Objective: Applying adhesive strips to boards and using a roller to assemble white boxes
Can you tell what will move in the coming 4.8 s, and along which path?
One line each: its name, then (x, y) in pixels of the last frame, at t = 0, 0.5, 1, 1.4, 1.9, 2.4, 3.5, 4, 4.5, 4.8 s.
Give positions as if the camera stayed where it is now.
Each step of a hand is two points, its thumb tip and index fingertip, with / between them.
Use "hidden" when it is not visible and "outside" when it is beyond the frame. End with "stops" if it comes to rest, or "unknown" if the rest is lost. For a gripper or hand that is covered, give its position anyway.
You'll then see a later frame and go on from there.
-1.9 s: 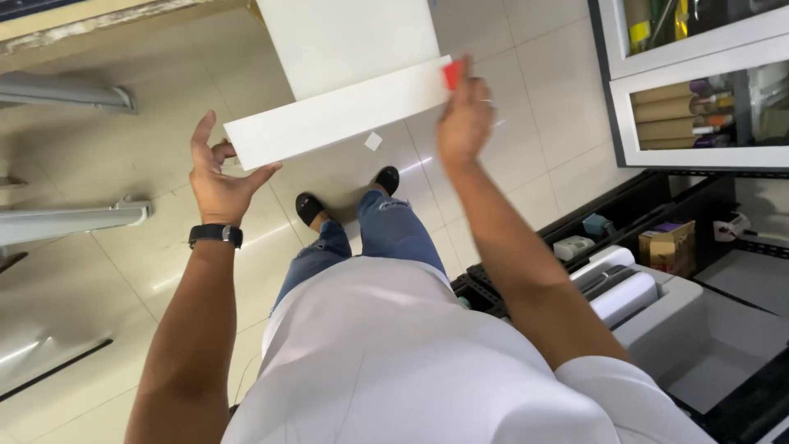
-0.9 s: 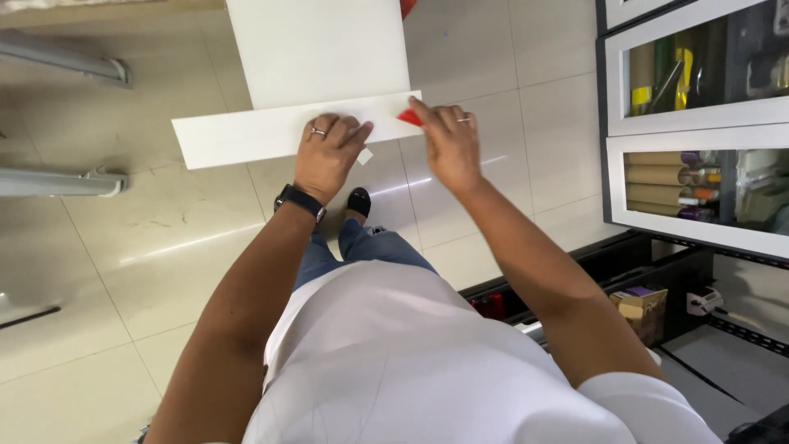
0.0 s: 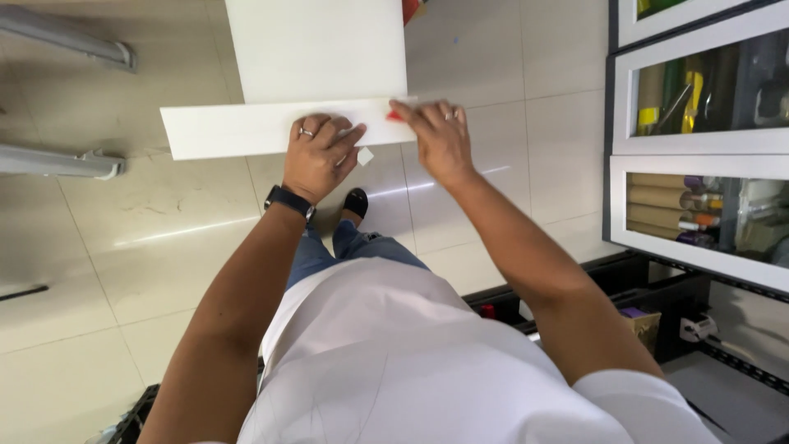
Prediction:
red plastic squeegee: (396, 116) (396, 135) (387, 115) (334, 116) (328, 89) (393, 112) (308, 118) (334, 88) (359, 136) (281, 133)
white paper-covered box tray: (288, 128) (288, 127) (286, 125) (282, 122) (280, 121) (282, 120) (277, 123) (281, 122) (315, 123) (307, 127)
left hand: (356, 143)/(364, 129) (357, 144)/(360, 128) (324, 146)/(317, 127) (320, 143)/(302, 117) (319, 145)/(294, 118) (321, 142)/(319, 129) (302, 146)/(273, 118) (321, 147)/(302, 126) (327, 143)/(320, 133) (256, 158)/(165, 112)
right hand: (416, 124)/(393, 102) (416, 139)/(390, 126) (404, 114)/(376, 97) (353, 114)/(320, 97) (348, 94)/(321, 63) (409, 118)/(392, 98) (332, 116)/(295, 98) (344, 93)/(331, 62) (372, 139)/(352, 120) (302, 129)/(273, 115)

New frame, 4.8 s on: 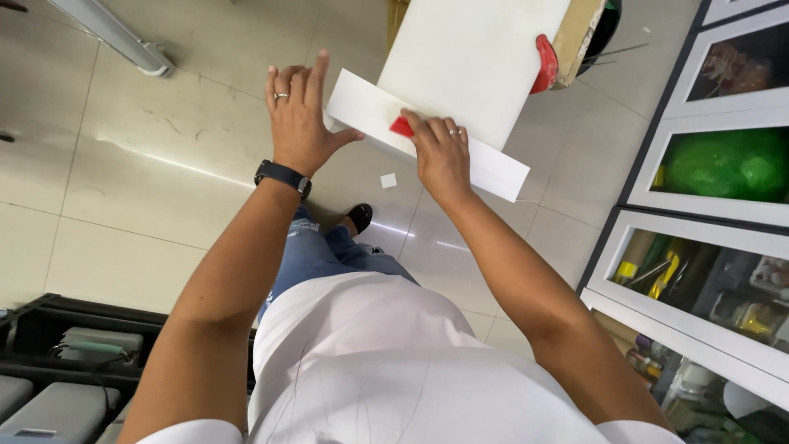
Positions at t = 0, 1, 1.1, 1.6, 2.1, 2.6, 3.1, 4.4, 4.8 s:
red plastic squeegee: (402, 127) (383, 112) (377, 121) (372, 94) (431, 132) (369, 103) (480, 166) (375, 119) (368, 114)
white paper-covered box tray: (427, 134) (445, 145) (445, 144) (447, 143) (446, 138) stops
left hand: (361, 135)/(327, 57) (379, 143)/(352, 73) (381, 141)/(354, 75) (380, 141)/(355, 74) (381, 140)/(353, 64) (376, 141)/(350, 67) (378, 144)/(358, 61) (351, 107)/(353, 79) (350, 109)/(354, 81)
right hand: (419, 133)/(407, 110) (399, 121)/(390, 91) (397, 127)/(381, 102) (388, 106)/(376, 73) (446, 142)/(436, 119) (398, 123)/(374, 88) (483, 179)/(496, 154) (379, 137)/(383, 107) (374, 127)/(375, 103)

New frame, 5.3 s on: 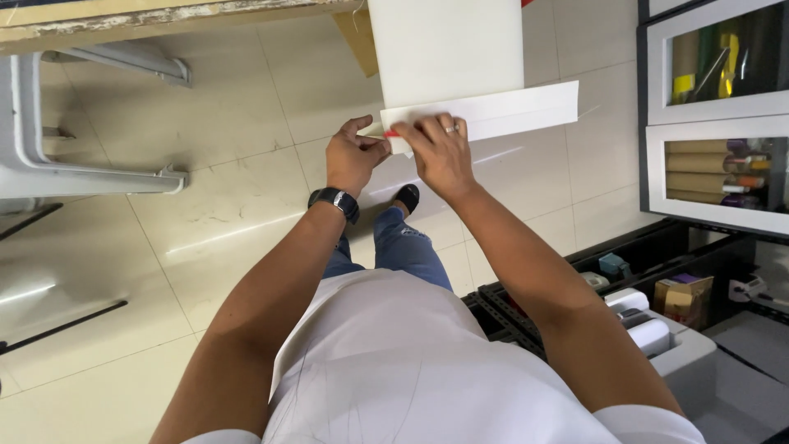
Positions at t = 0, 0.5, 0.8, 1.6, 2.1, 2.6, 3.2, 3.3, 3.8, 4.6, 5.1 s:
red plastic squeegee: (392, 133) (400, 148) (440, 110) (407, 134) (522, 124) (544, 111) (453, 114) (434, 123) (528, 110) (518, 111) (559, 109)
white paper-covered box tray: (480, 116) (482, 117) (484, 114) (483, 118) (480, 119) (455, 118) (432, 122) stops
left hand: (389, 146)/(373, 121) (389, 147)/(371, 120) (381, 133)/(377, 116) (400, 157)/(378, 98) (400, 159)/(366, 98) (376, 163)/(339, 102) (349, 169)/(309, 106) (346, 167)/(309, 105) (352, 168)/(316, 105) stops
right hand: (406, 135)/(393, 126) (417, 149)/(400, 143) (450, 126)/(449, 98) (410, 153)/(420, 122) (527, 148)/(541, 117) (542, 135)/(569, 104) (454, 142)/(460, 118) (443, 151)/(440, 117) (538, 150)/(547, 103) (517, 140)/(529, 108) (555, 129)/(578, 99)

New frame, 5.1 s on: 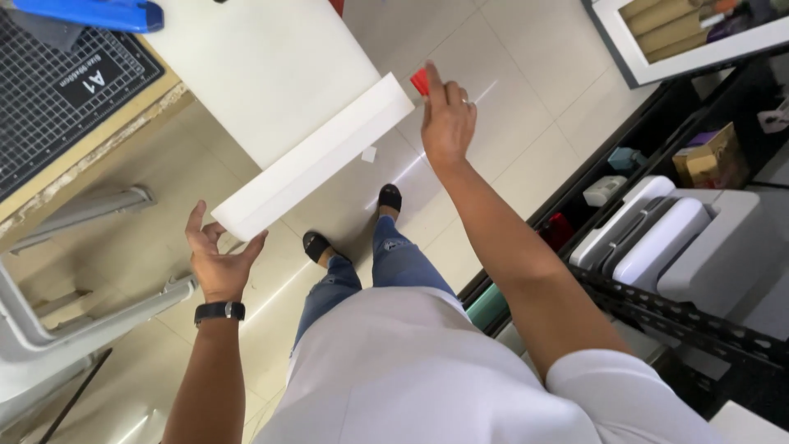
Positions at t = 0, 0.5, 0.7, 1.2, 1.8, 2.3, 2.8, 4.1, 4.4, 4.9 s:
red plastic squeegee: (422, 81) (449, 89) (448, 82) (436, 85) (409, 106) (394, 96) (394, 110) (368, 136) (402, 106) (337, 155)
left hand: (262, 238)/(197, 205) (382, 155)/(386, 133) (395, 117)/(402, 111) (395, 115)/(409, 104) (398, 129)/(398, 62) (372, 148)/(366, 128) (358, 155)/(351, 140) (324, 181)/(321, 157) (320, 183)/(308, 147) (317, 183)/(300, 139)
right hand: (433, 99)/(430, 66) (447, 97)/(449, 62) (455, 91)/(451, 62) (446, 86)/(435, 69) (423, 89)/(409, 98) (411, 88)/(399, 87) (406, 106)/(397, 104) (372, 151)/(371, 139) (406, 122)/(410, 104) (346, 171)/(336, 153)

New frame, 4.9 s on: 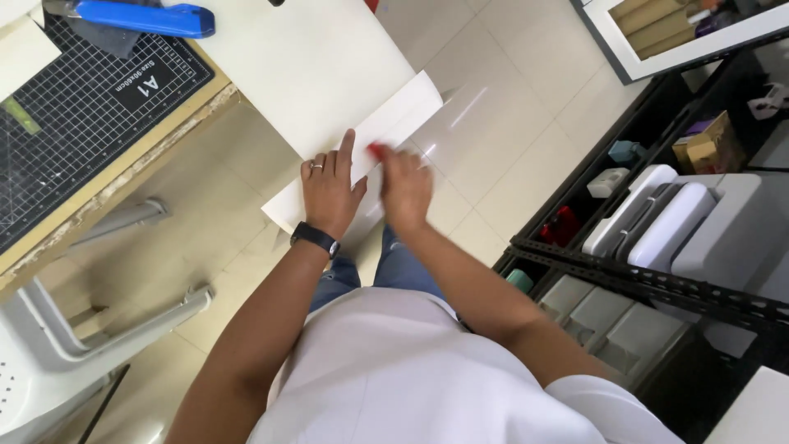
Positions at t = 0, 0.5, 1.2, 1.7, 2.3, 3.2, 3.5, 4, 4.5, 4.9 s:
red plastic squeegee: (376, 150) (382, 142) (353, 161) (432, 96) (336, 44) stops
white paper-covered box tray: (354, 153) (354, 152) (355, 146) (347, 154) (358, 144) (404, 233) (297, 311) outside outside outside
left hand: (360, 177)/(350, 133) (350, 187)/(333, 144) (342, 191)/(322, 150) (341, 191)/(338, 175) (333, 195)/(267, 146) (369, 323)/(367, 299) outside/(257, 421) outside outside outside
right hand: (388, 164)/(378, 147) (393, 156)/(385, 138) (366, 176)/(355, 157) (455, 115)/(443, 91) (494, 42)/(492, 22) (374, 271)/(388, 266) (236, 380)/(263, 358) outside outside outside

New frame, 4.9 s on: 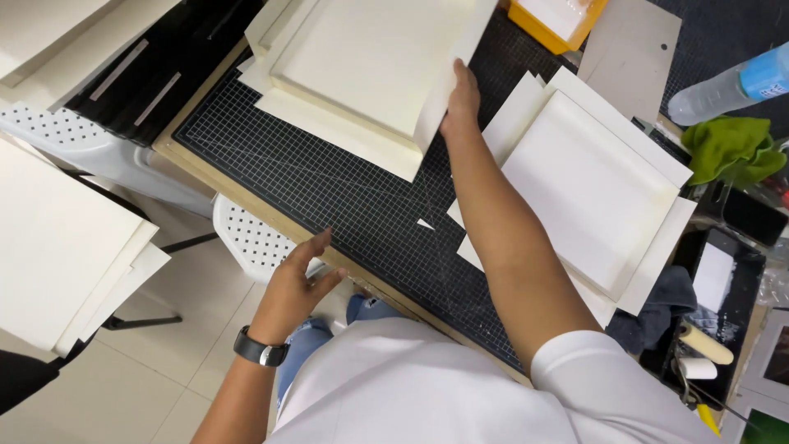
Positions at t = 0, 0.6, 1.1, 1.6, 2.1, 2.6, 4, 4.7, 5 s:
white paper-covered box tray: (367, 52) (335, 59) (335, 59) (335, 59) hidden hidden hidden hidden hidden
white paper-covered box tray: (582, 191) (582, 191) (546, 218) outside outside outside outside outside outside
yellow-handled roller: (703, 409) (703, 409) (703, 409) hidden hidden hidden (728, 305) stops
left hand: (343, 274)/(331, 232) (357, 291)/(351, 252) (384, 398)/(393, 354) outside outside outside outside outside outside
right hand: (458, 60)/(460, 64) (513, 228)/(523, 208) (556, 290)/(557, 284) outside outside outside (744, 329)/(747, 324) (748, 334)/(749, 321) (760, 336)/(752, 327)

